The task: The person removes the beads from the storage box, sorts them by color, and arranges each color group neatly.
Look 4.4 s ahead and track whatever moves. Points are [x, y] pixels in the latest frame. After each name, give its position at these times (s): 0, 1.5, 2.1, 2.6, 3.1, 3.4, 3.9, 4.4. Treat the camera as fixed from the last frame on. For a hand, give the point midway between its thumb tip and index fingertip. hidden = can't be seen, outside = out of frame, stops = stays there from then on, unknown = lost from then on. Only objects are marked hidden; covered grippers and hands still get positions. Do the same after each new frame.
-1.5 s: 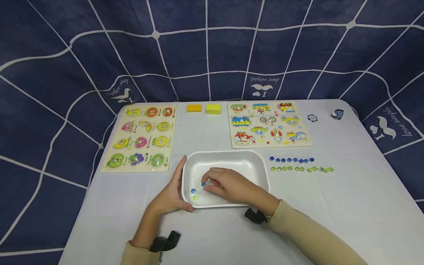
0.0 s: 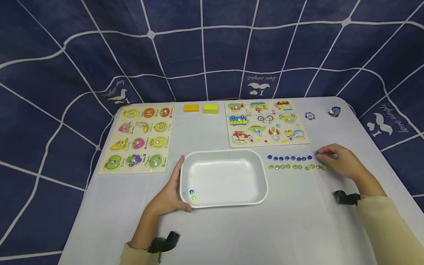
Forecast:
blue glass bead: [191, 192] [191, 192] [191, 192] [191, 192] [191, 197] [192, 195] [201, 180] [275, 154]
right hand: [318, 155] [246, 167] [191, 194] [187, 197] [188, 201] [189, 199] [199, 184] [275, 157]

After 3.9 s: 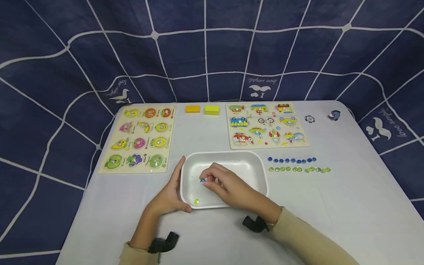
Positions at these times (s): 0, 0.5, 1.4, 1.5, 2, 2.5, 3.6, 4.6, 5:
blue glass bead: [203, 180] [276, 156] [321, 155] [321, 155] [320, 157] hidden [321, 159] stops
yellow-green glass bead: [197, 201] [197, 201] [197, 201] [197, 201] [197, 201] [197, 201] [197, 201] [206, 188] [255, 157]
right hand: [200, 184] [276, 159] [323, 157] [322, 158] [321, 158] [283, 155] [195, 203] [204, 192] [252, 162]

